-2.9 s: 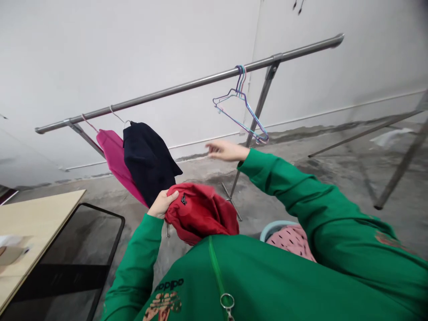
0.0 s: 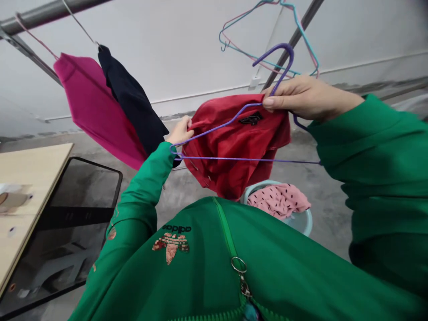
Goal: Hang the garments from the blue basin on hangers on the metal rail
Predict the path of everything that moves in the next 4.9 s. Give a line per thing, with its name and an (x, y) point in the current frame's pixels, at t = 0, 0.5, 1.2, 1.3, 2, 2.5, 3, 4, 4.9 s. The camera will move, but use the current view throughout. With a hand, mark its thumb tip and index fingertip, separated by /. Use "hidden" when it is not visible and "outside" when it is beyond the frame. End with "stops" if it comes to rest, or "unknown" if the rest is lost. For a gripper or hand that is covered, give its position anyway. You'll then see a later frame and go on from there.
red collared shirt: (234, 147) (222, 134) (198, 151) (194, 147) (178, 155) (191, 157) (189, 151) (194, 142) (204, 154)
purple hanger: (257, 125) (250, 112) (249, 91) (250, 94) (233, 103) (194, 129) (195, 121) (192, 116) (192, 124)
left hand: (192, 133)/(194, 128) (190, 122)/(189, 125) (195, 106)/(192, 110) (196, 108)/(192, 112) (176, 121)/(170, 128) (157, 138)/(150, 146) (161, 132)/(157, 134) (161, 130)/(161, 132) (165, 143)/(164, 147)
right hand: (264, 106)/(264, 113) (249, 99)/(254, 104) (292, 101)/(293, 103) (248, 143)/(250, 145) (195, 156)/(190, 147) (230, 129)/(220, 124) (230, 133)/(228, 130) (223, 155)/(219, 158) (235, 124)/(229, 123)

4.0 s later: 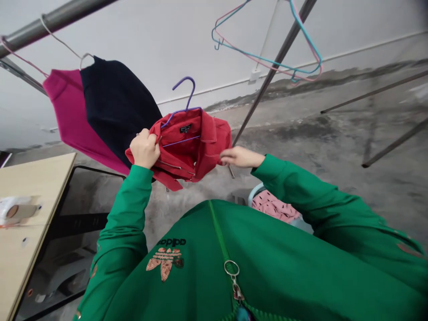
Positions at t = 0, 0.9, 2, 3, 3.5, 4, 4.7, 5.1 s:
red collared shirt: (191, 150) (202, 162) (213, 156) (203, 143) (200, 155) (208, 145) (224, 141) (221, 138)
purple hanger: (185, 125) (188, 133) (212, 122) (186, 121) (192, 129) (203, 115) (215, 103) (189, 94)
left hand: (156, 140)/(156, 142) (161, 153)/(160, 157) (158, 145)/(158, 146) (143, 143)/(145, 147) (145, 145)/(148, 148) (145, 144)/(145, 146) (157, 145)/(155, 132) (166, 170)/(168, 164)
right hand: (222, 162)/(218, 164) (233, 129)/(227, 127) (258, 122)/(250, 122) (268, 108)/(267, 116) (248, 130)/(242, 130) (263, 115)/(249, 113) (275, 104)/(265, 106) (238, 107)/(236, 104)

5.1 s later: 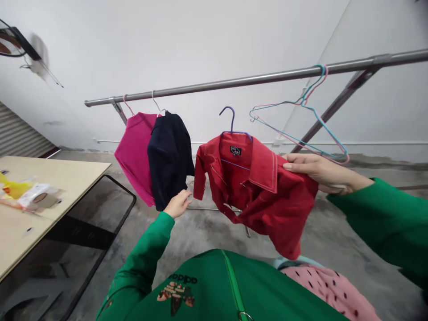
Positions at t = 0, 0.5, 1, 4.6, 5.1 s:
red collared shirt: (257, 187) (216, 170) (198, 164) (208, 154) (208, 154)
purple hanger: (235, 147) (206, 115) (190, 112) (195, 110) (195, 110)
pink top with black dashes: (328, 290) (328, 290) hidden (237, 210) (237, 195)
left hand: (190, 200)/(194, 196) (186, 215)/(189, 212) (185, 217)/(189, 214) (221, 199)/(220, 194) (237, 197)/(233, 175)
right hand: (279, 167)/(275, 164) (222, 141)/(225, 140) (198, 138)/(197, 138) (251, 180)/(248, 184) (230, 185)/(225, 180)

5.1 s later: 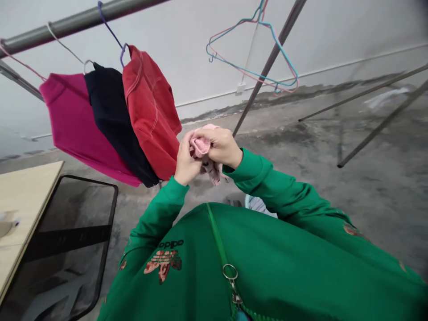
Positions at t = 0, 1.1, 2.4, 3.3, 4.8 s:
pink top with black dashes: (206, 152) (196, 163) (213, 176) (194, 186) (202, 181)
light blue hanger: (254, 54) (254, 54) (254, 54) (247, 45) hidden
left hand: (206, 154)/(198, 132) (199, 167)/(203, 150) (199, 177)/(199, 173) (192, 162)/(188, 169) (177, 163)/(181, 161)
right hand: (197, 144)/(191, 140) (201, 151)/(195, 159) (233, 156)/(219, 158) (273, 50)/(275, 53) unknown

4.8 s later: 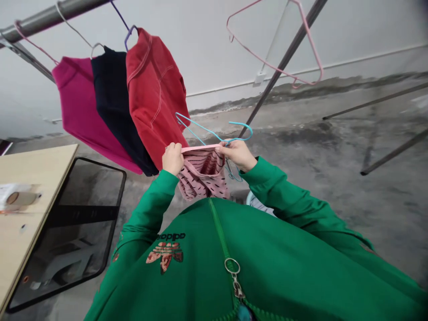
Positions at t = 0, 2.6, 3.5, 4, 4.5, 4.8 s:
pink top with black dashes: (202, 174) (203, 173) (190, 167) (184, 169) (189, 168) (193, 160)
light blue hanger: hidden (215, 158) (204, 143) (190, 143) (181, 150) (174, 143)
left hand: (179, 154)/(182, 153) (207, 153)/(204, 153) (197, 140)/(192, 144) (179, 137)/(177, 143) (171, 151)/(170, 146) (165, 141)/(166, 139)

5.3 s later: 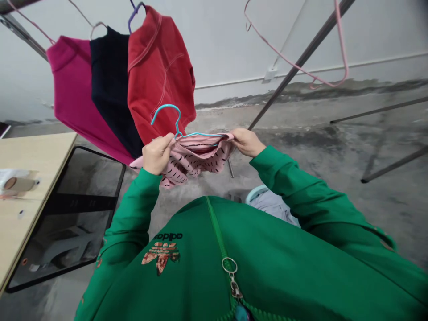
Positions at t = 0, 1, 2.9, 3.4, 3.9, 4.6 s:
pink top with black dashes: (194, 157) (210, 146) (249, 153) (213, 132) (192, 120) (198, 103)
light blue hanger: (182, 143) (212, 122) (228, 81) (199, 53) (179, 33) (188, 30)
left hand: (173, 140)/(173, 136) (171, 136)/(171, 139) (187, 177)/(189, 172) (183, 183)/(185, 180) (182, 185)/(185, 182) (191, 187)/(192, 185)
right hand: (228, 140)/(224, 139) (241, 120)/(237, 120) (257, 105)/(256, 106) unknown

